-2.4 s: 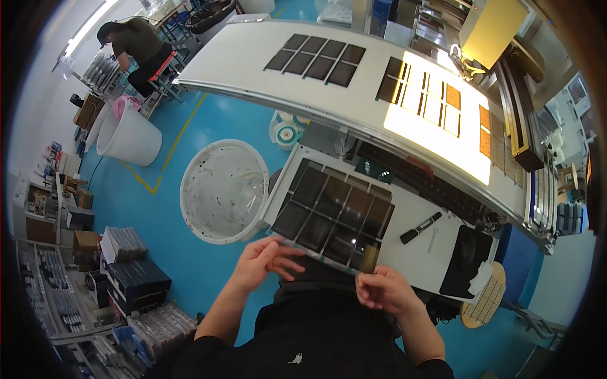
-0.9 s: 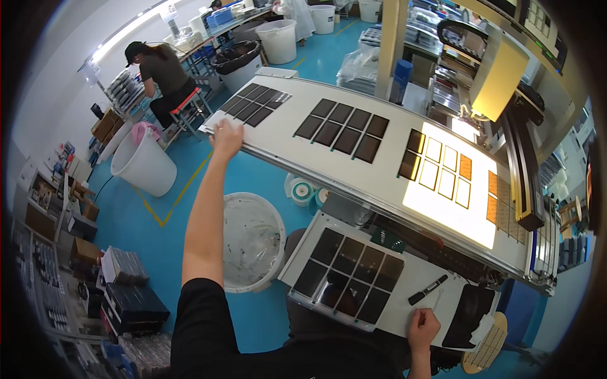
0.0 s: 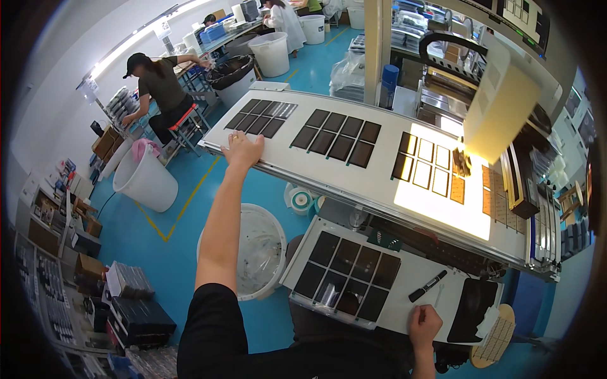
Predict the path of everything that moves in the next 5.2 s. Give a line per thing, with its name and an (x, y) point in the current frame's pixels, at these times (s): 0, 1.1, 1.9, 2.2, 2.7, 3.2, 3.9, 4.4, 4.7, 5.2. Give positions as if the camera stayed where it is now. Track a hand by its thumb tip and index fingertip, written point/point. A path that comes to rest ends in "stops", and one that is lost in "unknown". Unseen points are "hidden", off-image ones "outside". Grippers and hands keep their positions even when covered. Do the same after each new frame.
brown eight-panel sheet: hidden (545, 226) (538, 225) (578, 230) (543, 323) (489, 341) (489, 339) (496, 337) stops
left hand: (262, 137)/(240, 131) (362, 337)/(385, 305) (365, 331)/(383, 304) (363, 331)/(379, 302) (357, 331)/(378, 307) (353, 330)/(375, 308) (358, 329)/(375, 309) (367, 323)/(369, 320) (378, 326)/(381, 322) (377, 324)/(381, 322)
right hand: (420, 309)/(422, 312) (565, 254)/(564, 253) (549, 246)/(555, 253) unknown

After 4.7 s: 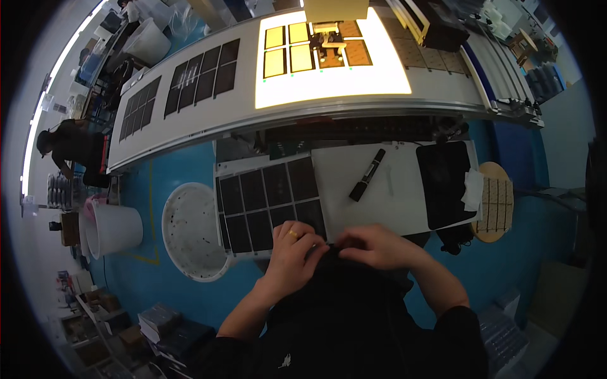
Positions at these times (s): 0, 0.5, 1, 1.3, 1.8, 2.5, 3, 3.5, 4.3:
black eight-panel sheet: (270, 206) (270, 206) (270, 206) (270, 206) (266, 210) (249, 218) (242, 218) (255, 214) (253, 196)
clear plastic film: (270, 206) (270, 206) (269, 209) (269, 210) (203, 185) (199, 225) hidden hidden hidden
left hand: (324, 248)/(322, 244) (322, 247)/(323, 244) (315, 238)/(314, 237) (316, 237)/(312, 235) (183, 183)/(183, 188) (203, 231)/(200, 229) (245, 267)/(259, 262) (228, 241)/(225, 223) (218, 217)/(209, 199)
right hand: (346, 254)/(342, 248) (332, 253)/(332, 251) (335, 246)/(333, 248) (330, 246)/(331, 252) (329, 243)/(334, 251) (334, 237)/(339, 248) (329, 242)/(335, 253) (349, 218)/(350, 224) (374, 178)/(383, 190)

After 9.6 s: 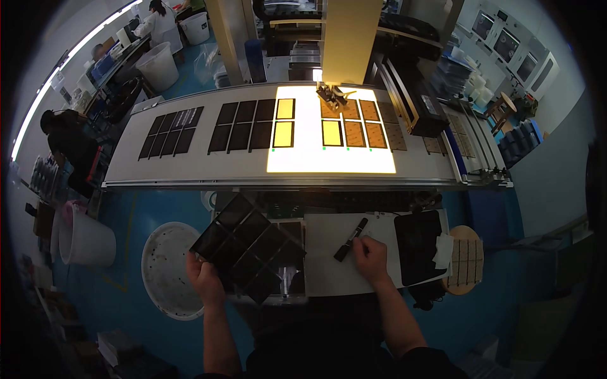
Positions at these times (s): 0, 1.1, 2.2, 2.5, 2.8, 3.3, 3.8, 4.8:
black eight-panel sheet: (248, 248) (184, 246) (135, 158) (139, 147) (142, 140) stops
left hand: (213, 260)/(205, 240) (157, 272)/(147, 251) (129, 178)/(115, 185) (133, 164)/(115, 170) (139, 162)/(123, 165) (142, 158)/(125, 161) (147, 161)/(126, 160) (296, 306)/(296, 265)
right hand: (357, 240)/(364, 250) (362, 238)/(369, 248) (363, 238)/(370, 250) (363, 239)/(370, 250) (362, 240)/(370, 251) (361, 240)/(370, 252) (360, 240)/(368, 251) (426, 333)/(437, 323)

